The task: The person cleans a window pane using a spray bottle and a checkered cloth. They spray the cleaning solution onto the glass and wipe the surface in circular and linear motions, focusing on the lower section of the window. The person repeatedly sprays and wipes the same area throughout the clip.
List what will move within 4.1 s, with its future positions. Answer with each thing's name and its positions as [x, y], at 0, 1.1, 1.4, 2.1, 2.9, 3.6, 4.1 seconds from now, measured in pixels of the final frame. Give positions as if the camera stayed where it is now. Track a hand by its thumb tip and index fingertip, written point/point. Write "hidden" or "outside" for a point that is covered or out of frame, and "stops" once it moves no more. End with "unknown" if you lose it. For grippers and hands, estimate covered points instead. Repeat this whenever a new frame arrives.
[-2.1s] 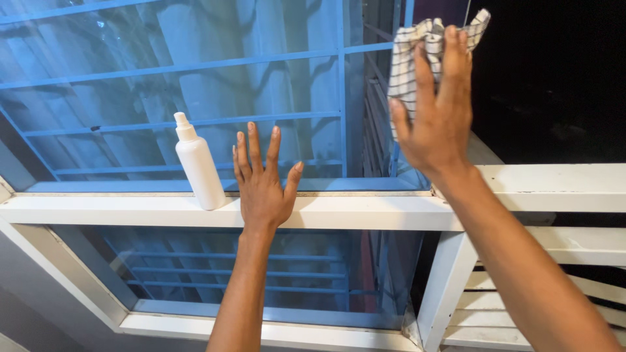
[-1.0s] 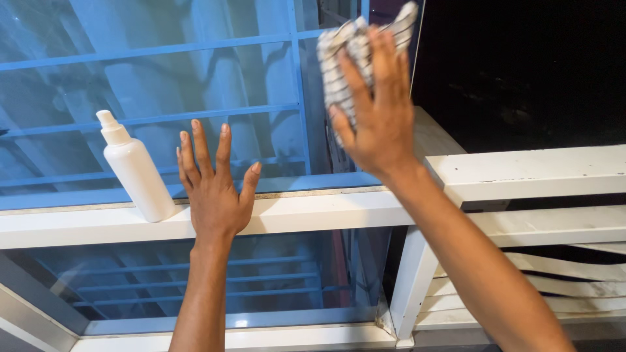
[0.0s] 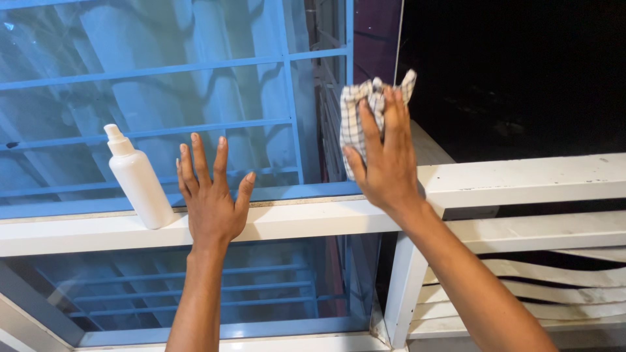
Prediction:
white checkered cloth: [370, 119] [304, 149] [305, 151] [294, 110] [334, 138] [375, 162] [378, 163]
left hand: [252, 176]/[223, 139] [249, 175]/[221, 139] [288, 179]/[256, 152] [318, 127]/[292, 88] [341, 169]/[350, 129] [356, 199]/[393, 167] [361, 199]/[398, 170]
right hand: [344, 149]/[361, 104] [305, 180]/[294, 150] [310, 171]/[314, 137] [395, 161]/[397, 127] [408, 155]/[408, 148] [415, 154]/[413, 150] [414, 156]/[413, 150]

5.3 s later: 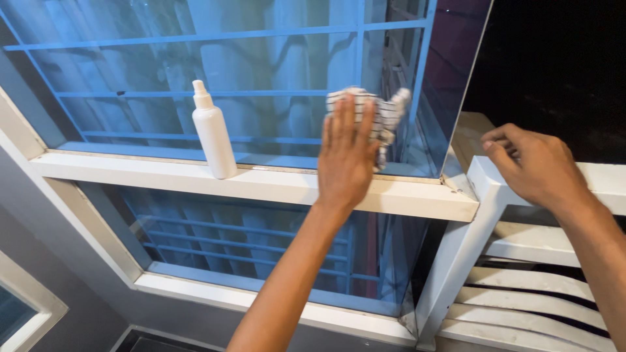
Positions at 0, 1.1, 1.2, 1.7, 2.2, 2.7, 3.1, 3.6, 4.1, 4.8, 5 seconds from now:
white checkered cloth: [367, 122] [252, 103] [262, 99] [271, 100] [333, 100] [316, 75] [324, 85] [414, 87] [384, 67] [382, 61] [432, 73]
left hand: [375, 141]/[369, 102] [272, 112]/[248, 82] [287, 105]/[251, 78] [294, 113]/[247, 83] [343, 124]/[337, 84] [342, 91]/[308, 55] [340, 106]/[317, 70] [418, 119]/[423, 73] [389, 86]/[400, 45] [394, 74]/[386, 51] [438, 94]/[455, 58]
right hand: [492, 145]/[492, 142] [382, 168]/[400, 124] [380, 169]/[397, 124] [384, 167]/[398, 122] [384, 166]/[396, 123] [383, 163]/[397, 120] [392, 158]/[426, 109] [452, 137]/[475, 102] [478, 129]/[458, 105] [463, 132]/[457, 109] [465, 131]/[458, 110]

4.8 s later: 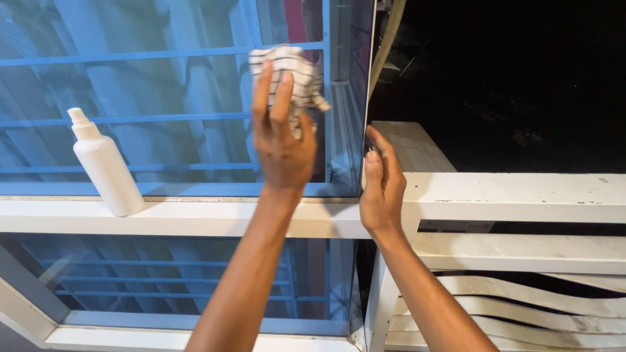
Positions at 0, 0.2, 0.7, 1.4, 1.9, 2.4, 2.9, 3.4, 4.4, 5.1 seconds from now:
white checkered cloth: [289, 86] [338, 97] [306, 108] [325, 142] [350, 152] [311, 118] [321, 99] [322, 123] [323, 99] [211, 121]
left hand: [303, 99]/[290, 76] [348, 117]/[355, 84] [306, 118]/[301, 85] [329, 155]/[301, 119] [346, 160]/[357, 132] [304, 107]/[297, 79] [325, 92]/[316, 70] [326, 134]/[336, 105] [338, 117]/[330, 76] [230, 128]/[212, 96]
right hand: [373, 154]/[369, 130] [374, 153]/[371, 131] [376, 156]/[377, 127] [355, 168]/[348, 139] [366, 179]/[347, 145] [378, 172]/[351, 136] [380, 171]/[354, 134] [394, 163]/[376, 126] [412, 161]/[373, 126] [390, 164]/[371, 130]

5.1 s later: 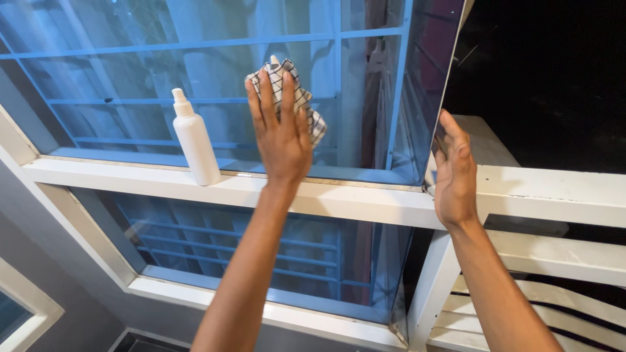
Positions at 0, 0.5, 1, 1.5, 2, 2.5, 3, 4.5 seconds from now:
white checkered cloth: [286, 100] [329, 116] [307, 114] [243, 116] [292, 129] [257, 99] [309, 98] [368, 64]
left hand: [302, 107]/[289, 76] [348, 142]/[348, 107] [338, 137]/[324, 100] [266, 126]/[246, 94] [307, 148]/[309, 115] [275, 103]/[255, 73] [324, 121]/[320, 91] [389, 85]/[384, 48]
right hand: [465, 148]/[442, 114] [430, 151]/[442, 113] [421, 154]/[438, 114] [416, 157]/[440, 115] [370, 159]/[374, 124] [367, 159]/[383, 114] [369, 157]/[385, 116] [431, 134]/[454, 98]

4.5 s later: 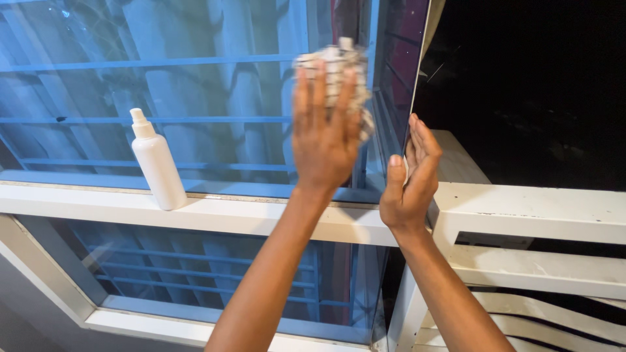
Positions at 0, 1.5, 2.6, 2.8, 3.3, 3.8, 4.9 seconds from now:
white checkered cloth: [335, 88] [293, 102] [239, 103] [273, 84] [375, 103] [362, 79] [360, 134]
left hand: [356, 108]/[350, 74] [318, 121]/[297, 85] [276, 119]/[229, 86] [306, 99]/[264, 64] [390, 133]/[388, 90] [384, 104]/[376, 59] [377, 166]/[374, 122]
right hand: [398, 156]/[418, 122] [418, 160]/[431, 126] [409, 155]/[419, 128] [411, 155]/[419, 128] [412, 157]/[420, 129] [432, 168]/[432, 128] [432, 154]/[432, 128]

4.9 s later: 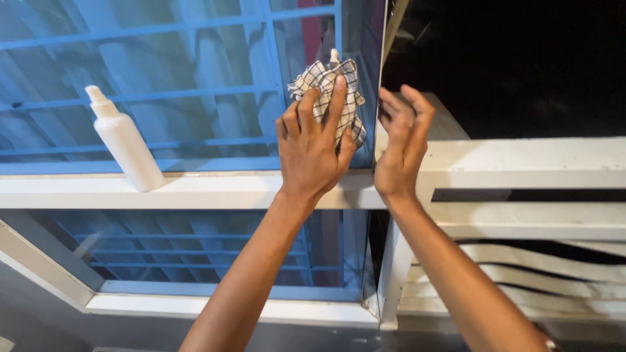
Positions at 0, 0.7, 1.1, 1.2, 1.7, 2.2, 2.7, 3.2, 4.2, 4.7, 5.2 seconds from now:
white checkered cloth: [329, 100] [364, 138] [320, 139] [302, 129] [357, 120] [294, 105] [308, 127] [252, 117] [208, 129] [165, 111] [172, 131]
left hand: [349, 133]/[342, 87] [358, 165]/[381, 128] [328, 164]/[331, 130] [316, 150]/[308, 115] [358, 151]/[369, 113] [312, 123]/[298, 89] [291, 156]/[316, 122] [276, 144]/[263, 108] [227, 150]/[211, 120] [190, 133]/[163, 101] [200, 155]/[163, 120]
right hand: [400, 116]/[402, 90] [401, 137]/[394, 119] [398, 141]/[384, 130] [398, 140]/[382, 130] [398, 143]/[388, 129] [399, 143]/[387, 126] [399, 146]/[390, 130] [371, 183]/[383, 132] [336, 186]/[338, 169] [340, 187]/[341, 173] [339, 186]/[341, 174]

